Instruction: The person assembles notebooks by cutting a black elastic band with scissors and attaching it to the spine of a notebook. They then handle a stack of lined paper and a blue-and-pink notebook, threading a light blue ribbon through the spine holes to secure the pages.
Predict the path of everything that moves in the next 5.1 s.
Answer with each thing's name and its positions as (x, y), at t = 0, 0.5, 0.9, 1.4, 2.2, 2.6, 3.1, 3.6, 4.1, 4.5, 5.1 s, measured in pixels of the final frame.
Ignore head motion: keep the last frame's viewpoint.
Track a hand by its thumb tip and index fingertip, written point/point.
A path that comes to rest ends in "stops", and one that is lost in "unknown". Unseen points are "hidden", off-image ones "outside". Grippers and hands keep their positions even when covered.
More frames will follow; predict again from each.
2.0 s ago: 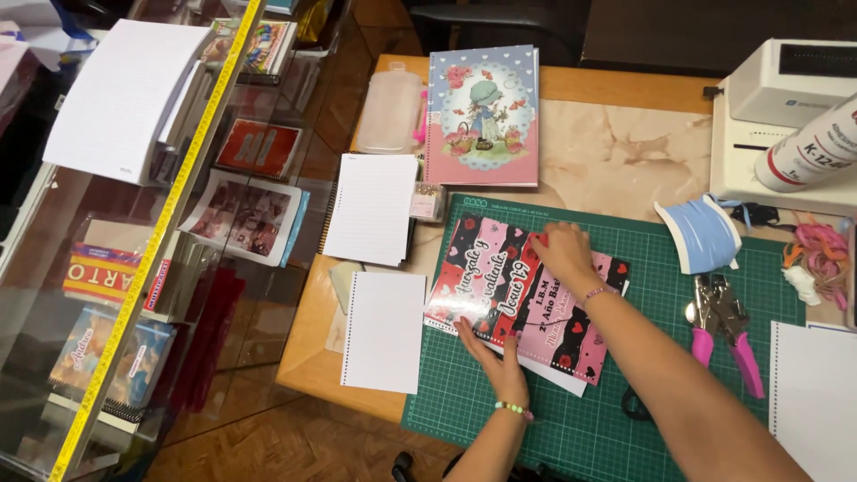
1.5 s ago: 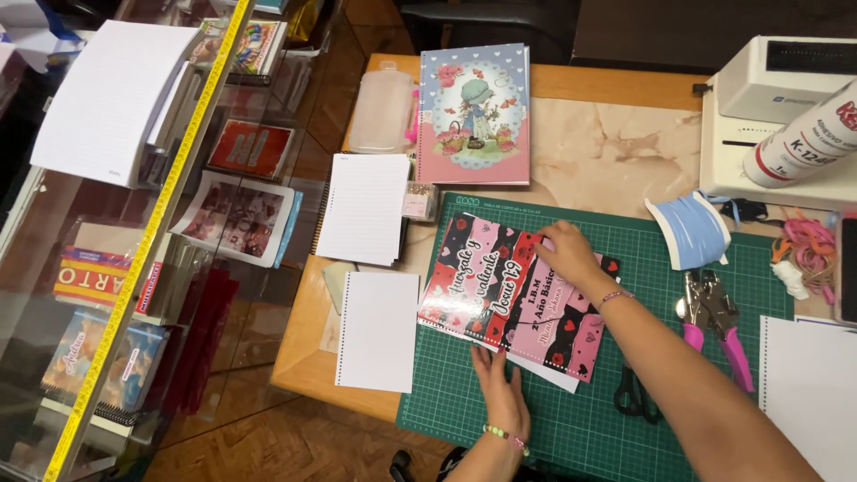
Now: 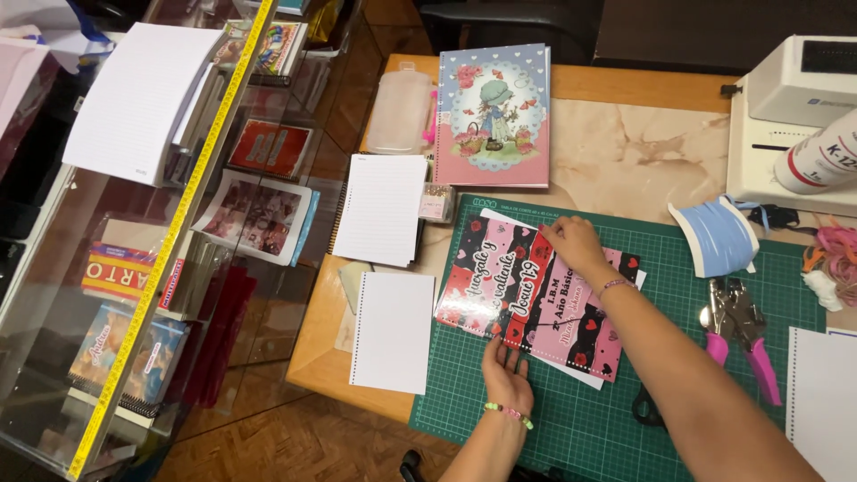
pink, red and black lettered front cover: (533, 295) (535, 292) (536, 291) (540, 293) (557, 282) (570, 257) (699, 244) (585, 292) (614, 250) stops
stack of lined paper: (583, 378) (583, 378) (589, 372) (575, 389) (497, 366) (520, 376) (478, 270) (457, 256) (500, 277) (541, 297) (589, 310)
pink-edged back cover with tan and white lining: hidden hidden hidden hidden hidden hidden hidden (358, 222) (408, 210) (506, 207) (498, 244)
short black elastic band: (568, 321) (568, 321) (568, 321) (606, 305) (679, 295) stops
left hand: (498, 337)/(501, 336) (507, 338)/(502, 342) (508, 312)/(505, 316) (502, 325)/(494, 328) (476, 259)/(481, 271) (486, 278)/(487, 279) (428, 272)/(432, 270) (409, 253)/(411, 247) (455, 258)/(454, 253) (508, 240)/(517, 264) (467, 231)/(473, 247)
right hand: (542, 226)/(551, 237) (547, 238)/(550, 234) (546, 254)/(546, 228) (619, 308)/(614, 305) (590, 265)/(594, 231) (626, 272)/(630, 261) (759, 280)/(778, 265) (623, 304)/(631, 283) (595, 267)/(573, 256) (585, 295)/(585, 279) (641, 306)/(654, 283)

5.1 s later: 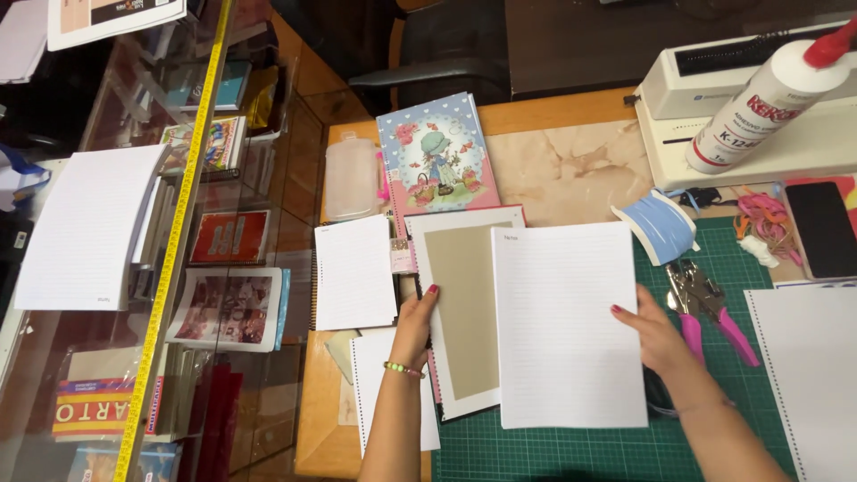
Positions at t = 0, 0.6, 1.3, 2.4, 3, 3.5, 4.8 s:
stack of lined paper: (568, 325) (686, 263) (570, 291) (594, 266) (747, 257) (690, 285) (536, 331)
pink-edged back cover with tan and white lining: (466, 311) (535, 327) (486, 268) stops
blue-and-pink notebook covers with girl illustration: (437, 158) (437, 158) (439, 158) (446, 130) (532, 281) (546, 344) (552, 310)
left hand: (439, 281)/(448, 293) (494, 304)/(491, 303) (481, 229)/(465, 185) (452, 165)/(462, 143) (537, 338)/(545, 322) (539, 396)/(549, 386) (537, 385)/(559, 364)
right hand: (613, 308)/(618, 284) (726, 278)/(733, 244) (614, 285)/(614, 264) (635, 267)/(638, 243) (781, 287)/(782, 267) (737, 301)/(745, 270) (643, 293)/(599, 287)

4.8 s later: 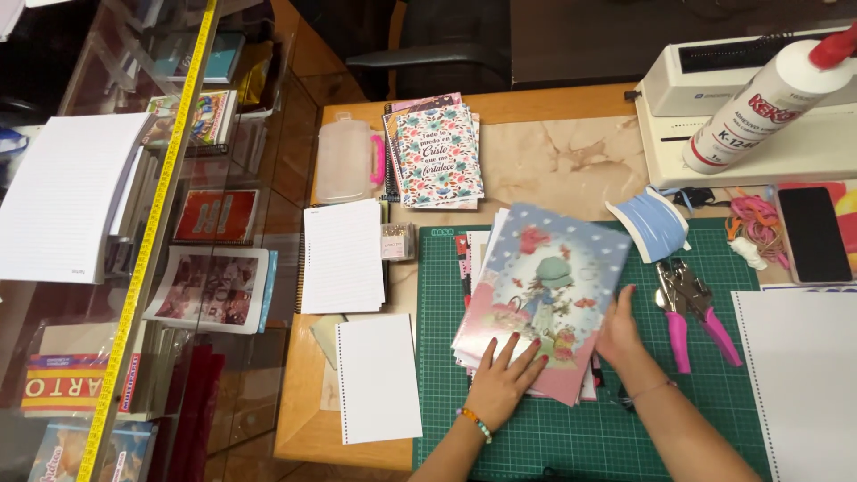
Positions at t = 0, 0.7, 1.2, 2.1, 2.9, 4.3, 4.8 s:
stack of lined paper: (525, 321) hidden hidden hidden (540, 254) (536, 330) hidden
blue-and-pink notebook covers with girl illustration: (542, 300) (542, 302) (546, 302) (515, 321) (535, 293) (536, 332) (544, 337)
black-handled scissors: (630, 378) (630, 378) (630, 378) (630, 378) (630, 378) (630, 378) (622, 357)
left hand: (524, 375)/(547, 355) (517, 338)/(495, 297) (512, 334)/(486, 297) (461, 302)/(473, 296) (415, 315)/(402, 307) (460, 346)/(451, 325) (438, 292)/(444, 281)
right hand: (633, 287)/(590, 280) (587, 296)/(607, 275) (593, 273)/(604, 268) (526, 346)/(531, 279) (604, 294)/(620, 273) (588, 349)/(585, 328) (636, 369)/(616, 352)

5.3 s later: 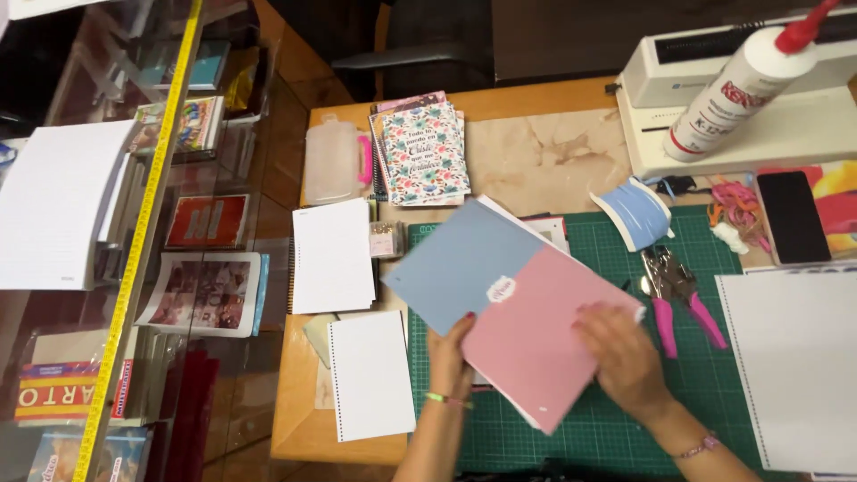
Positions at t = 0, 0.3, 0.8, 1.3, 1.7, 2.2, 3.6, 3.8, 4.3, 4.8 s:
blue-and-pink notebook covers with girl illustration: (509, 308) (468, 307) (520, 327) (526, 314) stops
card wound with light blue ribbon: (633, 213) (633, 213) (633, 213) (633, 213) (633, 213) (630, 203) (624, 234) (620, 243) (614, 265) (703, 229)
black-handled scissors: (604, 324) (600, 314) (647, 351) stops
left hand: (474, 319)/(454, 302) (435, 323)/(420, 303) (486, 329)/(473, 307) (495, 308)/(449, 278) (497, 314)/(455, 277) (491, 303)/(462, 274) (463, 213)/(505, 235) (528, 253)/(536, 268) (546, 271)/(545, 273) (523, 299)/(525, 312)
right hand: (609, 338)/(577, 327) (600, 342)/(602, 313) (604, 317)/(604, 294) (558, 302)/(574, 280) (560, 298)/(584, 302) (618, 230)/(657, 187) (674, 234)/(611, 208) (675, 244)/(606, 202) (666, 269)/(606, 229) (769, 241)/(671, 201)

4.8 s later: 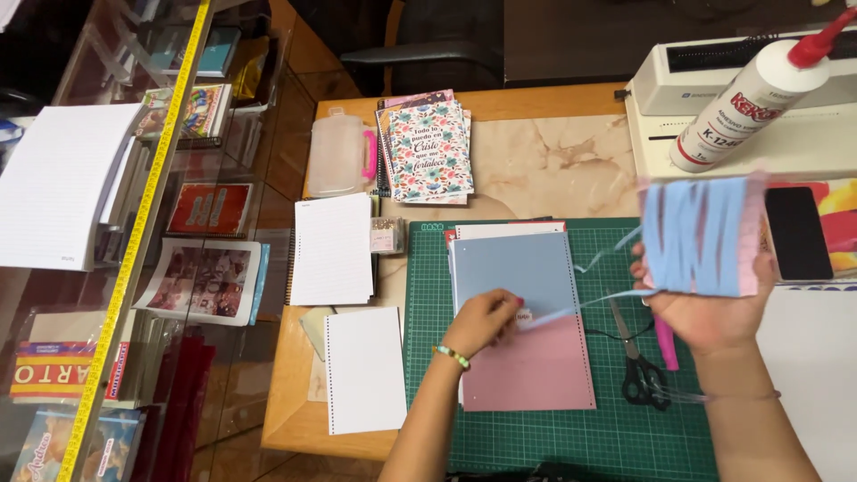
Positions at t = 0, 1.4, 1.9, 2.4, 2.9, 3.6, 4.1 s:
card wound with light blue ribbon: (699, 238) (765, 243) (772, 253) (759, 267) (721, 258) (745, 269) (708, 239)
left hand: (517, 301)/(518, 313) (509, 362)/(516, 360) (518, 350)/(523, 340) (533, 315)/(524, 316) (508, 345)/(510, 346) (594, 223)/(584, 220) (622, 247)/(635, 270)
right hand: (763, 254)/(669, 209) (825, 280)/(726, 217) (834, 284)/(734, 217) (823, 297)/(733, 236) (780, 282)/(698, 227) (806, 291)/(725, 234) (768, 250)/(693, 212)

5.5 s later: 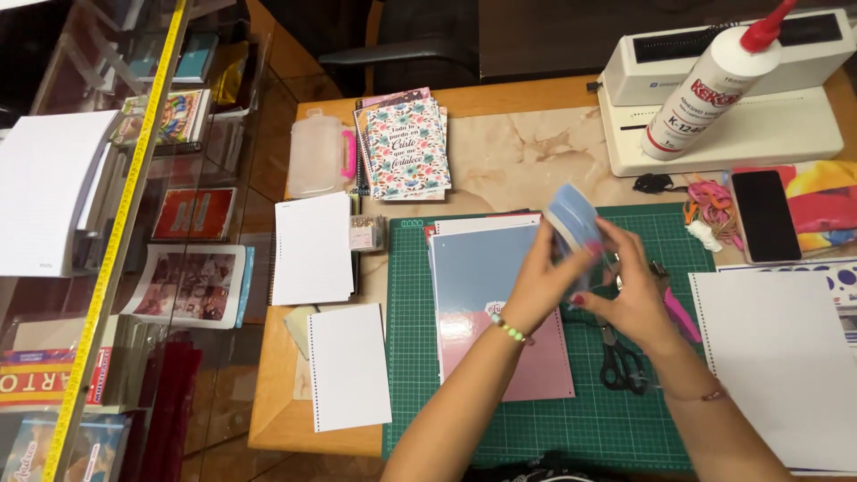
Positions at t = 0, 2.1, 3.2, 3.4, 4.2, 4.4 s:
card wound with light blue ribbon: (576, 234) (656, 227) (536, 294) (511, 276) (510, 221) (580, 173)
left hand: (603, 247)/(565, 199) (637, 244)/(640, 231) (512, 272)/(522, 258) (486, 250)/(500, 234) (480, 201)/(474, 166) (554, 165)/(531, 138)
right hand: (569, 301)/(601, 219) (805, 14)/(813, 48) (578, 164)/(574, 166) (573, 242)/(569, 232) (577, 274)/(568, 253) (586, 310)/(575, 297)

